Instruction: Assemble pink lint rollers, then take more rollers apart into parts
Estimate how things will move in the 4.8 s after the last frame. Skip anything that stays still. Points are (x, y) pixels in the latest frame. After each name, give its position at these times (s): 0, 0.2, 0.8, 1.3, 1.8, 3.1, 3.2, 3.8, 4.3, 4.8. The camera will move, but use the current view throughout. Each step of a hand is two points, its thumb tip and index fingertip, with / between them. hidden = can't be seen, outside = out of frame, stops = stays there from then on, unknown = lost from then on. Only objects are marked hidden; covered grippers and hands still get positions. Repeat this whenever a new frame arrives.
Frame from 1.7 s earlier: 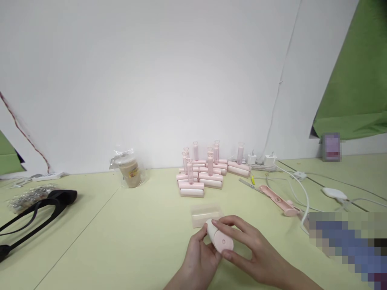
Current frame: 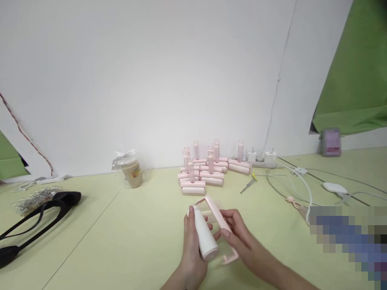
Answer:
white lint roll: hidden hidden (209, 233) (223, 259) (220, 261) (227, 232) (227, 233) (230, 237) stops
pink roller frame: (220, 223) (218, 227) (222, 235) (235, 273) (235, 274) (224, 221) (224, 223) (230, 227) stops
clear pink roller cover: (207, 213) (207, 213) (207, 213) (207, 213) (207, 213) (228, 240) (228, 241) stops
right hand: (224, 225)/(217, 214) (220, 234)/(216, 223) (227, 226)/(224, 223) (244, 270)/(235, 264) (244, 267)/(234, 273) (233, 225)/(219, 213) (231, 231)/(217, 218) (279, 193)/(280, 187) (263, 189)/(263, 184) (284, 203)/(290, 203)

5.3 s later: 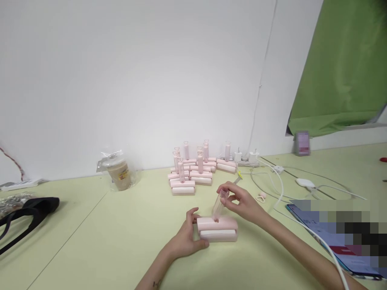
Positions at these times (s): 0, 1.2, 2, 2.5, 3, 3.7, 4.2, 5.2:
pink roller frame: (217, 224) (227, 223) (227, 223) (227, 223) (227, 223) (227, 227) (223, 229) (218, 231)
clear pink roller cover: (218, 239) (223, 239) (223, 239) (223, 239) (223, 239) (224, 243) (221, 245) (216, 247)
clear roller handle: (219, 205) (215, 208) (217, 211) (216, 206) (216, 207) (217, 210) (218, 212) (218, 216)
pink heart-shaped handle cap: (261, 197) (254, 187) (218, 189) (217, 190) (218, 191) (218, 191) (220, 195) (219, 196)
left hand: (205, 246)/(198, 209) (207, 246)/(194, 204) (231, 206)/(221, 213) (217, 188)/(220, 206) (214, 191)/(219, 210) (212, 191)/(218, 215) unknown
right hand: (222, 195)/(219, 194) (248, 188)/(241, 184) (214, 194)/(218, 195) (212, 195)/(220, 199) (209, 195)/(202, 202) (207, 198)/(201, 207) (204, 199)/(191, 207) (230, 250)/(216, 208)

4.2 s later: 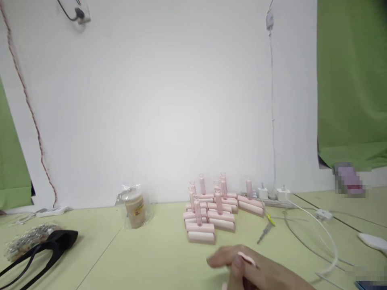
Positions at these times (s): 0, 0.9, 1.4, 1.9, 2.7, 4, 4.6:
white lint roll: outside outside (228, 235) (232, 238) stops
pink roller frame: outside outside (228, 228) stops
clear pink roller cover: outside outside (228, 241) (232, 244) stops
clear roller handle: (247, 279) (249, 286) (228, 214) stops
pink heart-shaped handle cap: (247, 259) (247, 257) (227, 202) stops
right hand: (228, 257)/(212, 265) outside/(245, 269) (234, 232)/(232, 223) (266, 242)/(267, 236) (268, 245)/(269, 239) stops

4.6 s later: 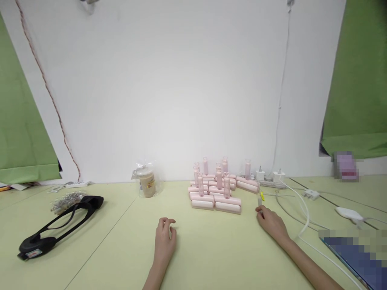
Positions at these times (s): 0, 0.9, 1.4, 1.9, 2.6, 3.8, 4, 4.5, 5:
white lint roll: (227, 207) (227, 207) (227, 207) (226, 204) (237, 234) (201, 241) (210, 251) (208, 248) (207, 252)
pink roller frame: (227, 200) (227, 200) (227, 200) (225, 198) (235, 221) (211, 237) (220, 250) (214, 249) (212, 250)
clear pink roller cover: (227, 211) (227, 211) (227, 211) (225, 207) (235, 237) (192, 207) stops
clear roller handle: (227, 189) (227, 189) (227, 189) (228, 188) (247, 210) (234, 250) (232, 267) (236, 271) (235, 270)
pink heart-shaped handle cap: (227, 179) (227, 179) (227, 179) (228, 178) (256, 198) (263, 259) (262, 267) (258, 288) (261, 288)
small clear-handled screwdriver: (259, 201) (259, 201) (259, 201) (259, 201) (259, 201) (259, 201) (259, 201) (253, 204) (240, 238)
left hand: (171, 226)/(177, 223) (172, 223)/(173, 221) (198, 262)/(206, 248) unknown
right hand: (256, 211)/(257, 210) (256, 211)/(257, 208) (253, 208)/(254, 205) (230, 205)/(230, 199) (234, 214)/(236, 219) (235, 228)/(223, 224) (239, 220)/(234, 219) (250, 202)/(251, 206) (231, 240)/(233, 246)

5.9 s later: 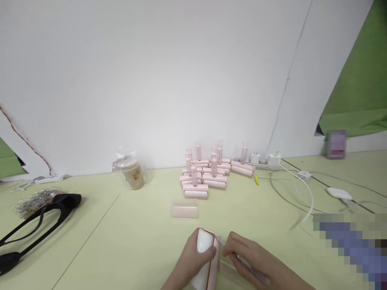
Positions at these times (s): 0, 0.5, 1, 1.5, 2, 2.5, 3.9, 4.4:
white lint roll: (203, 256) (200, 247) (190, 239) (177, 222) (182, 194) (186, 194) (171, 202) (171, 202)
pink roller frame: (214, 266) (213, 254) (218, 247) (218, 247) (218, 247) (218, 247) hidden (167, 222)
clear roller handle: (231, 276) (233, 268) (234, 259) (236, 252) (236, 252) (236, 252) hidden (233, 248)
pink heart-shaped handle cap: (263, 275) (261, 263) (268, 266) hidden hidden hidden hidden (222, 230)
small clear-handled screwdriver: (245, 262) (217, 244) (219, 239) (206, 220) (213, 184) (207, 182) hidden (262, 233)
left hand: (213, 250)/(213, 239) (211, 235)/(205, 229) (199, 222)/(192, 222) (185, 199)/(185, 206) (188, 200)/(183, 193) (193, 199)/(189, 189) unknown
right hand: (234, 257)/(228, 264) (224, 255)/(218, 259) (223, 244)/(219, 252) (198, 215)/(194, 222) (200, 180)/(205, 188) (201, 170)/(195, 172) unknown

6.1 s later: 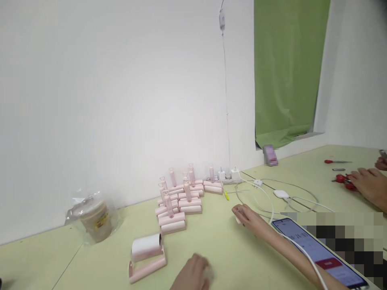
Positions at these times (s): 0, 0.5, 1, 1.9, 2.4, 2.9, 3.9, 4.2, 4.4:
clear roller handle: (208, 274) (238, 238) (248, 242) (251, 227) stops
pink heart-shaped handle cap: (238, 219) (250, 221) stops
small clear-handled screwdriver: hidden (247, 203) (254, 231) hidden hidden hidden (225, 274) outside outside
pink lint roller: (172, 222) (172, 222) (172, 222) (182, 235) (204, 245) (198, 271) outside outside outside
clear pink roller cover: (174, 230) (174, 230) (174, 230) (184, 242) (209, 253) (204, 240) stops
left hand: (216, 279)/(220, 265) (242, 247)/(251, 240) (240, 246)/(244, 234) (184, 268)/(174, 251) (204, 256)/(197, 241) (183, 251)/(197, 257) (201, 277)/(198, 270) (202, 279)/(195, 271) (200, 276)/(192, 270)
right hand: (235, 209)/(236, 215) (241, 198)/(238, 204) (251, 225)/(256, 228) (188, 238)/(186, 227) (209, 231)/(211, 232) unknown

